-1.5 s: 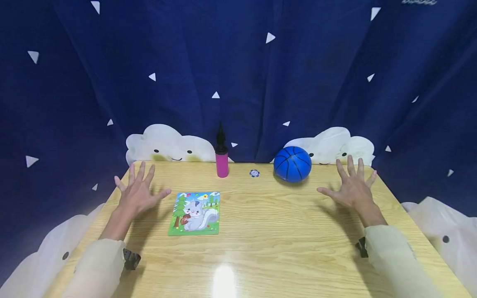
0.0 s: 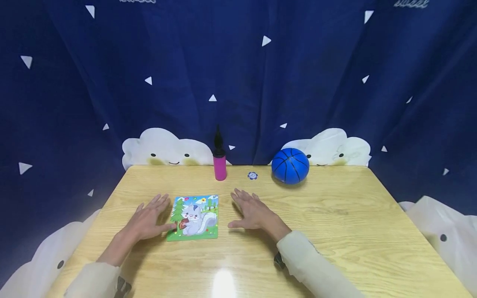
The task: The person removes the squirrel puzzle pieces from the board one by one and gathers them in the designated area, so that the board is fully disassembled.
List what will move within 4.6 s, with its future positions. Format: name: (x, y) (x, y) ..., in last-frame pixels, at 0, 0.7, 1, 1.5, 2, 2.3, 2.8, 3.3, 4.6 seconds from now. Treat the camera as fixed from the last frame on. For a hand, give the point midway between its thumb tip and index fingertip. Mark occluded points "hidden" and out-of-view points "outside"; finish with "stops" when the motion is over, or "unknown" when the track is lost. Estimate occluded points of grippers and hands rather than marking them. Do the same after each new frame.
squirrel puzzle board: (194, 218) (194, 217) (196, 218) (210, 218) (225, 219) (239, 220) (255, 219) (262, 222) (263, 223)
puzzle piece with small green trees: (212, 203) (212, 203) (214, 203) (226, 203) (241, 205) (254, 205) (270, 205) (276, 207) (278, 208)
puzzle piece with sky and squirrel ear: (197, 202) (197, 202) (199, 203) (211, 203) (227, 204) (240, 204) (255, 205) (261, 205) hidden
puzzle piece with pine treetop: (181, 204) (180, 204) (182, 205) (196, 205) (211, 206) (224, 206) (240, 206) (246, 207) (244, 202)
puzzle piece with white squirrel tail: (209, 218) (210, 217) (211, 217) (225, 218) (240, 219) (254, 219) (271, 219) (277, 221) (277, 221)
puzzle piece with squirrel face: (194, 215) (194, 215) (196, 215) (210, 216) (225, 217) (239, 217) (255, 217) (261, 219) (262, 220)
left hand: (176, 211) (178, 221) (180, 222) (195, 222) (211, 223) (224, 222) (242, 224) (248, 224) (276, 209)
right hand: (233, 209) (215, 224) (217, 225) (231, 226) (247, 227) (260, 228) (278, 227) (284, 229) (280, 235)

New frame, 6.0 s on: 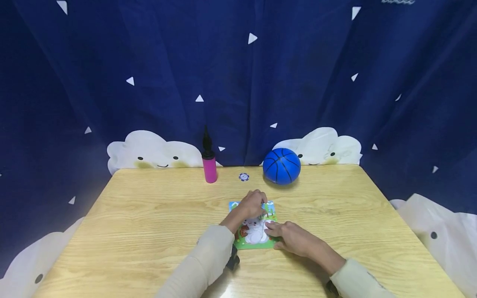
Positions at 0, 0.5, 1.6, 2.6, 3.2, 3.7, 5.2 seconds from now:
puzzle piece with small green trees: (269, 210) (267, 210) (214, 207) (208, 210) stops
left hand: (269, 208) (269, 201) (216, 198) (215, 200) (241, 201) (256, 209) (256, 204)

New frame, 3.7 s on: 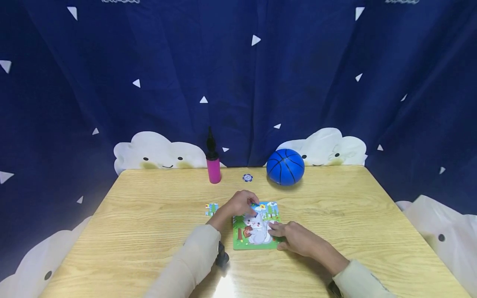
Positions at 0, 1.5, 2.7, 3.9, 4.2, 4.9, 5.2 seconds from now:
puzzle piece with sky and squirrel ear: (259, 209) (259, 210) (234, 209) (194, 211) stops
left hand: (260, 209) (260, 204) (236, 199) (197, 203) (198, 204) (218, 200) (233, 204)

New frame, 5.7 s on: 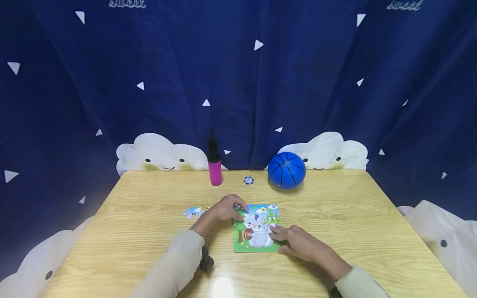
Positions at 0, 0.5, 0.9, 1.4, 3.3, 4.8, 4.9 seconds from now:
puzzle piece with pine treetop: (243, 213) (242, 214) (242, 213) (241, 213) (180, 211) (177, 215) (177, 215)
left hand: (247, 216) (247, 221) (248, 218) (245, 205) (182, 201) (200, 201) (208, 201)

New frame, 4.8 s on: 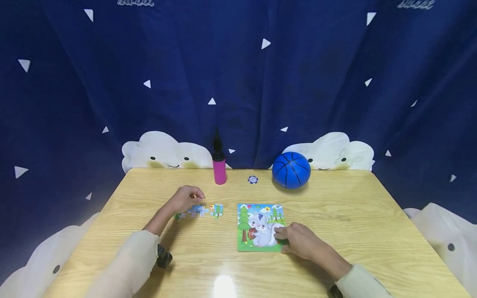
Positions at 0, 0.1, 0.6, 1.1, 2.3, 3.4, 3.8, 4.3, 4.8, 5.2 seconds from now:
puzzle piece with white squirrel tail: (277, 227) (277, 227) (277, 227) (277, 227) (276, 227) (270, 224) (248, 218) (225, 224) (217, 229) (218, 231)
left hand: (205, 199) (212, 200) (245, 204) (266, 216) (272, 226) (267, 213) (246, 208) (223, 213) (216, 220) (216, 221)

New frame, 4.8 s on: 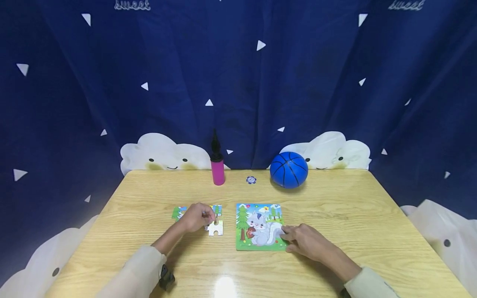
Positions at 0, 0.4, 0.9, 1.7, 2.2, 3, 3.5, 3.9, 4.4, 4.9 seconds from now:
puzzle piece with squirrel face: (259, 224) (259, 224) (259, 224) (259, 224) (259, 224) (259, 225) (261, 224) (261, 221) (252, 218) (218, 217)
left hand: (214, 220) (214, 221) (225, 213) (252, 218) (258, 222) (257, 223) (260, 216) (261, 212) (252, 206) (220, 205)

